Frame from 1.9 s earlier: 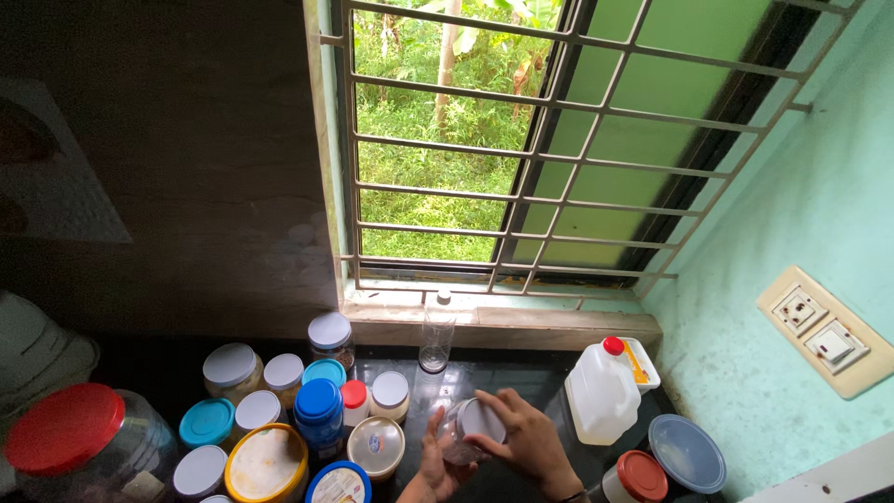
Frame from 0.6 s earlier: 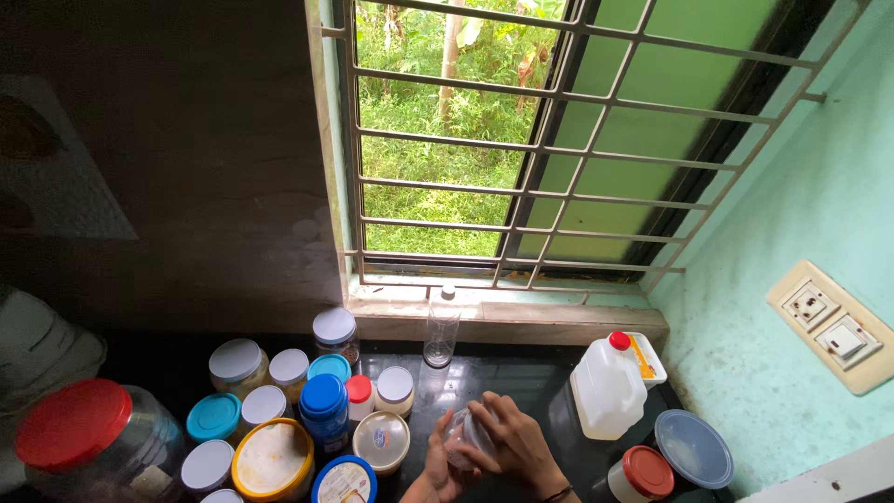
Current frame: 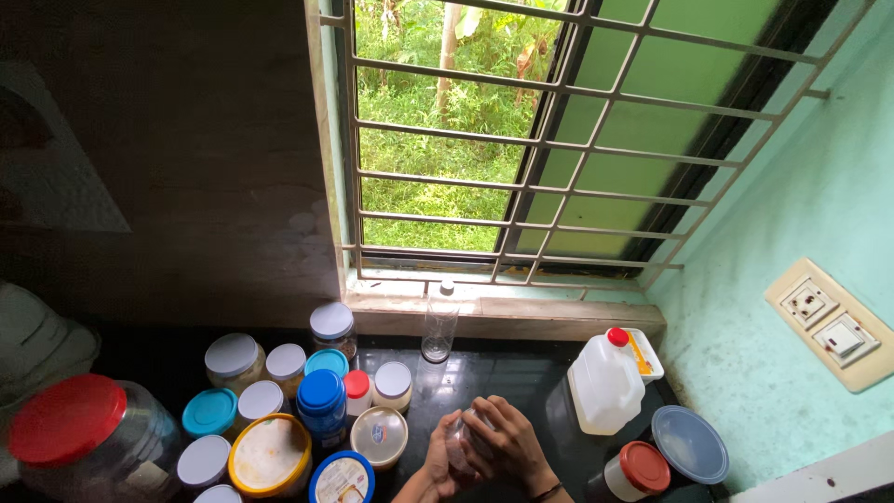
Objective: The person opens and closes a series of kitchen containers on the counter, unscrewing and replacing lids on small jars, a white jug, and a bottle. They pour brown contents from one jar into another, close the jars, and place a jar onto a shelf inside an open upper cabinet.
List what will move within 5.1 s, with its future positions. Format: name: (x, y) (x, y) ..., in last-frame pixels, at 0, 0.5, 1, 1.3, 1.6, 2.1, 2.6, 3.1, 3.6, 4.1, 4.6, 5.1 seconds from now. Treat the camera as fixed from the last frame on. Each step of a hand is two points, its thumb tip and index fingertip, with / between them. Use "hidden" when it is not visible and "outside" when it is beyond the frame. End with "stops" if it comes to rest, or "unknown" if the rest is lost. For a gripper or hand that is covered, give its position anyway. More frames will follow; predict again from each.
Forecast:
small clear jar with white lid: (468, 440) (464, 440) (485, 433) (512, 439) (549, 443) (572, 451) stops
clear jar of brown contents: (334, 333) (334, 333) (334, 333) (334, 333) (334, 333) (334, 333) (334, 333) (334, 333) (334, 333) (334, 333) (331, 327) (369, 314)
white screw lid: (331, 319) (331, 319) (331, 319) (331, 319) (331, 319) (331, 319) (331, 319) (331, 319) (331, 319) (331, 319) (326, 316) (381, 300)
left hand: (455, 409)/(486, 427) (449, 408)/(478, 418) (461, 402)/(494, 414) (479, 409)/(510, 427) (506, 445)/(503, 452) (511, 469)/(500, 479) (438, 496)/(427, 455) outside/(425, 460) (430, 466)/(427, 460) (372, 360)/(372, 358) (334, 337)/(333, 337) (344, 328)/(342, 324)
right hand: (464, 440)/(468, 416) (455, 434)/(462, 410) (477, 432)/(498, 396) (509, 442)/(538, 404) (537, 451)/(560, 418) (545, 457)/(555, 429) outside/(482, 473) outside/(482, 467) (464, 471)/(476, 452) (385, 373)/(389, 355) (318, 337)/(342, 304) (376, 329)/(396, 287)

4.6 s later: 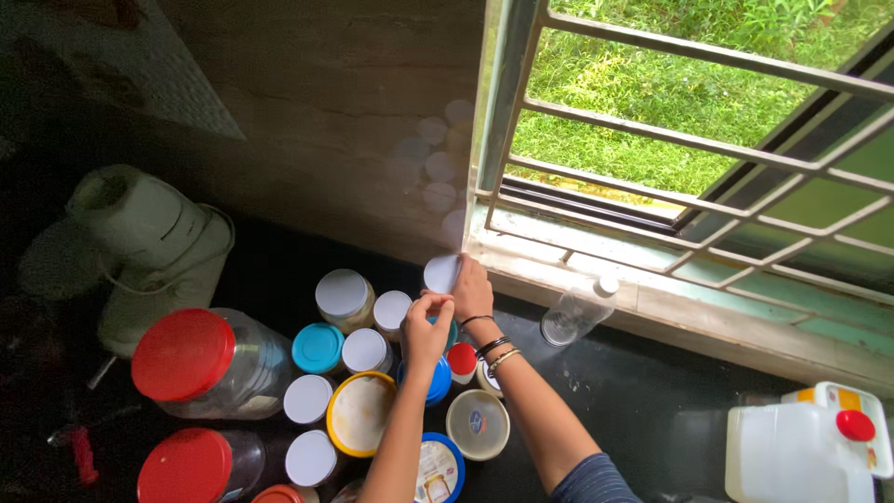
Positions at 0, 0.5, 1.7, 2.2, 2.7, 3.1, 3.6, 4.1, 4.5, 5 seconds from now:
clear jar of brown contents: (447, 282) (499, 311) outside (623, 493) (603, 486) (595, 484) (564, 446) (562, 457) (576, 477) (554, 482)
white screw lid: (444, 272) (521, 307) outside outside outside outside outside outside outside outside
left hand: (449, 303)/(448, 301) (463, 302)/(461, 293) (586, 434)/(640, 445) (575, 415)/(618, 430) (557, 404)/(597, 421) (549, 405)/(590, 423) (518, 400)/(572, 420) (518, 408)/(573, 431) (530, 423)/(583, 451) (526, 414)/(573, 432)
right hand: (432, 286)/(464, 253) (503, 324)/(540, 275) outside/(702, 480) outside/(687, 446) outside/(659, 452) outside/(643, 456) outside/(876, 482) outside/(692, 470) outside/(716, 455) outside/(595, 453)

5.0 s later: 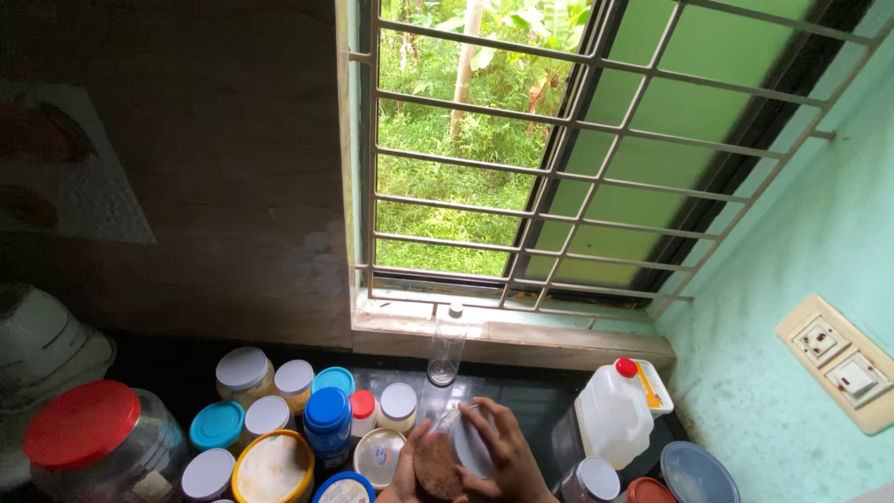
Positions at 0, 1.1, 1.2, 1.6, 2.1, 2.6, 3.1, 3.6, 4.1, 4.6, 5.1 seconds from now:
clear jar of brown contents: (448, 456) (443, 461) (444, 467) (442, 456) (441, 454) (449, 450) (443, 456) (459, 464) (560, 497) outside outside
white screw lid: (472, 446) (469, 454) (471, 465) (471, 443) (468, 441) (481, 434) (468, 438) (489, 449) (589, 498) outside outside
left hand: (423, 423)/(462, 429) (416, 427)/(455, 437) (416, 431)/(452, 435) (408, 430)/(447, 435) (410, 427)/(451, 431) (417, 427)/(444, 426) (410, 438)/(440, 432) (421, 446)/(451, 442) (508, 452)/(545, 471) outside outside
right hand: (457, 469)/(466, 405) (460, 492)/(464, 411) outside/(448, 430) (474, 451)/(516, 443) (454, 483)/(463, 405) (459, 445)/(474, 409) (452, 444)/(467, 410) (464, 451)/(481, 414) outside/(600, 486) outside outside

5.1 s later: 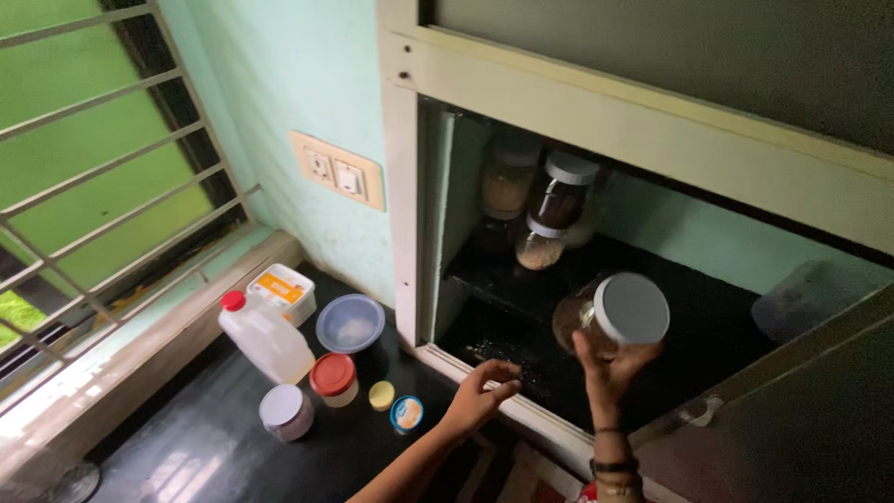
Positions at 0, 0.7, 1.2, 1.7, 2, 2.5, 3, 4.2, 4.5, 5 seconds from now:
small clear jar with white lid: (286, 412) (286, 412) (286, 412) (286, 412) (286, 412) (276, 418) (233, 465) (535, 355) (608, 306) (646, 217)
clear jar of brown contents: (603, 317) (640, 229) (613, 234) stops
white screw lid: (633, 309) (650, 207) (636, 208) stops
left hand: (518, 385)/(519, 371) (531, 354)/(538, 300) (525, 368)/(529, 318) (382, 458)/(378, 426) (332, 481)/(325, 455) (295, 502)/(294, 486) (225, 477)/(261, 478) (483, 329)/(508, 332) (550, 302)/(542, 305) (567, 309)/(550, 313)
right hand: (579, 340)/(654, 320) (581, 266)/(633, 246) (580, 279)/(623, 249) (519, 330)/(515, 335) (353, 425)/(350, 414) (277, 444)/(274, 390) (248, 475)/(246, 432) (504, 378)/(539, 346) (572, 326)/(641, 311) (622, 208)/(670, 199)

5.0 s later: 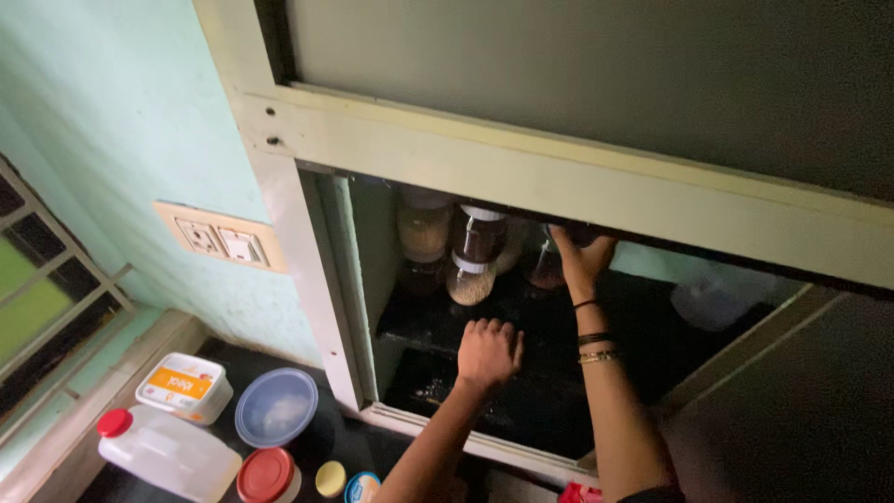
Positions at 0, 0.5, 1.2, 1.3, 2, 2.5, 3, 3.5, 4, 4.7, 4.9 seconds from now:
small clear jar with white lid: (580, 233) (569, 236) (579, 210) (579, 210) hidden hidden hidden hidden hidden hidden hidden
left hand: (521, 335)/(505, 341) (519, 337)/(505, 341) (506, 349)/(499, 335) (490, 372)/(480, 365) outside outside outside outside outside outside outside
right hand: (554, 224)/(596, 209) (552, 227)/(580, 234) (504, 335)/(501, 323) (493, 358)/(482, 344) outside outside outside outside outside outside outside

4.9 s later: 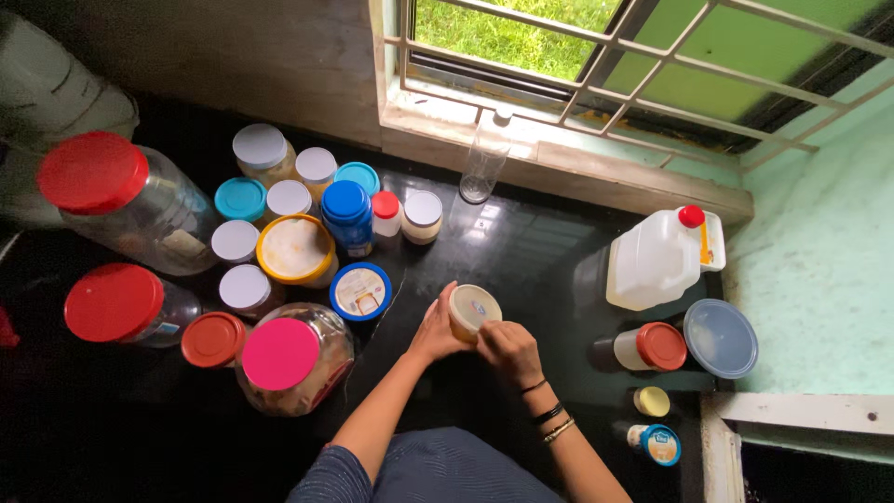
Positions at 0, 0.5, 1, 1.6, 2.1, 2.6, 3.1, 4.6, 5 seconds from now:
round tub of yellow contents with translucent lid: (472, 313) (501, 296) (518, 282) (514, 281) (509, 279) (516, 282) (524, 278) (513, 272) (513, 276)
left hand: (480, 346)/(453, 281) (504, 327)/(492, 259) (524, 309)/(503, 244) (524, 311)/(500, 242) (522, 311)/(496, 240) (520, 318)/(505, 242) (529, 311)/(512, 235) (514, 304)/(500, 229) (514, 307)/(502, 232)
right hand: (481, 336)/(485, 328) (505, 305)/(508, 291) (525, 287)/(525, 276) (524, 284)/(524, 278) (525, 277)/(521, 272) (518, 294)/(524, 281) (533, 283)/(534, 280) (528, 281)/(530, 269) (533, 273)/(539, 267)

